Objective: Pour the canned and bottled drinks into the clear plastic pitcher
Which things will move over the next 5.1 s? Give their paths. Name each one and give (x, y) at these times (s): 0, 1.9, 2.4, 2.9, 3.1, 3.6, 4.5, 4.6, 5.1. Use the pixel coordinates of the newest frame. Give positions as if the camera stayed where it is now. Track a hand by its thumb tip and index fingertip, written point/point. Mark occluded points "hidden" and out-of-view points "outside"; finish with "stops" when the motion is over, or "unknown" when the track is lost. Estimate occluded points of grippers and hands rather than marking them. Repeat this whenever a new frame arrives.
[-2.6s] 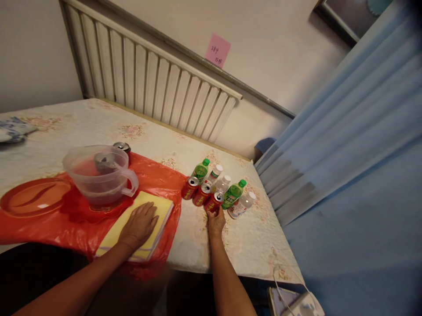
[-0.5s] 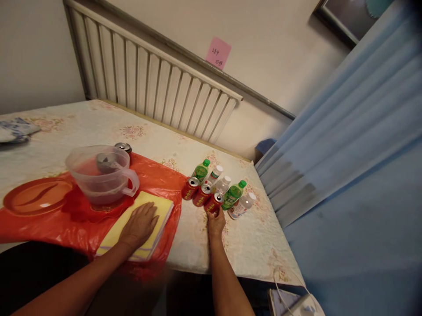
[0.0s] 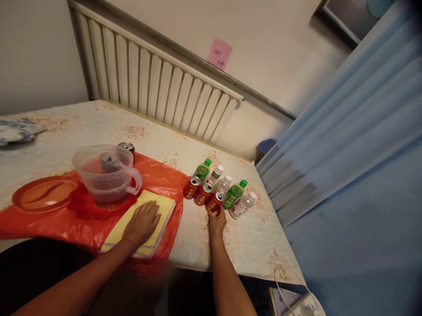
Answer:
red drink can: (215, 202) (175, 198) stops
red can with black rim: (127, 148) (127, 148) (127, 148) (127, 148) (127, 148) (125, 154) (167, 174) (168, 183) (155, 208)
left hand: (158, 214)/(160, 208) (154, 216)/(159, 214) (156, 214)/(163, 210) (151, 218)/(160, 214) (149, 217)/(157, 214) (142, 222)/(149, 217) (152, 218)/(159, 202) (153, 218)/(158, 199) (146, 226)/(159, 203)
right hand: (211, 210)/(217, 204) (198, 229)/(200, 230) unknown

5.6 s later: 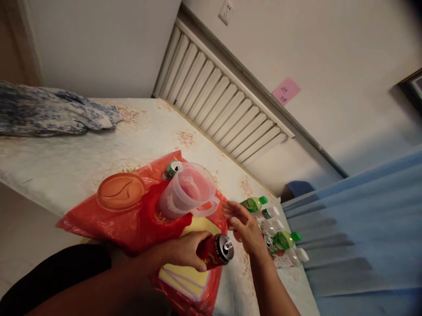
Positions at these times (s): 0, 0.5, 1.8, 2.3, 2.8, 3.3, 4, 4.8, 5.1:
red can with black rim: (216, 250) (210, 257) (189, 196) stops
clear plastic pitcher: (186, 192) (184, 191) (233, 219) (227, 222) (226, 220) stops
left hand: (203, 272)/(215, 243) (193, 283)/(206, 248) (181, 212)/(191, 190) (179, 210)/(187, 191) (178, 211)/(186, 193) stops
right hand: (231, 216)/(227, 202) (210, 197)/(209, 211) (266, 200)/(272, 216) (251, 200)/(258, 214) (244, 196)/(255, 209) unknown

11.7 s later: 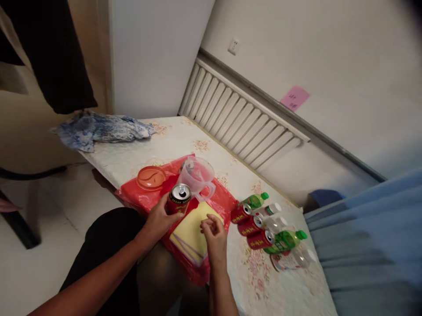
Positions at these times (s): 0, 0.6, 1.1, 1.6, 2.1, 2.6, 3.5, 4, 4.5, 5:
red can with black rim: (178, 200) (221, 249) (250, 262) (275, 260) (275, 254) (273, 252) stops
left hand: (182, 212)/(177, 193) (215, 259)/(217, 235) (221, 248)/(221, 229) (210, 222)/(209, 214) stops
right hand: (205, 222)/(207, 215) (214, 260)/(221, 238) (243, 265)/(249, 253) (269, 260)/(276, 256) (269, 253)/(275, 251) (263, 258)/(272, 255) unknown

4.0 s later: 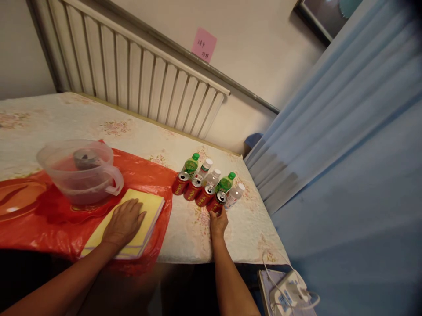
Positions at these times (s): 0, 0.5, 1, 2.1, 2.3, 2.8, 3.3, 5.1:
left hand: (143, 212)/(143, 205) (144, 212)/(142, 205) (144, 212)/(142, 205) (143, 212)/(143, 205) (143, 212)/(143, 205) (143, 212)/(143, 205) (142, 213)/(142, 207) (144, 217)/(148, 215)
right hand: (212, 210)/(217, 205) (214, 210)/(220, 206) (201, 217)/(198, 208) (209, 216)/(205, 217) (217, 215)/(218, 212) (215, 214)/(218, 209) (215, 215)/(215, 216) unknown

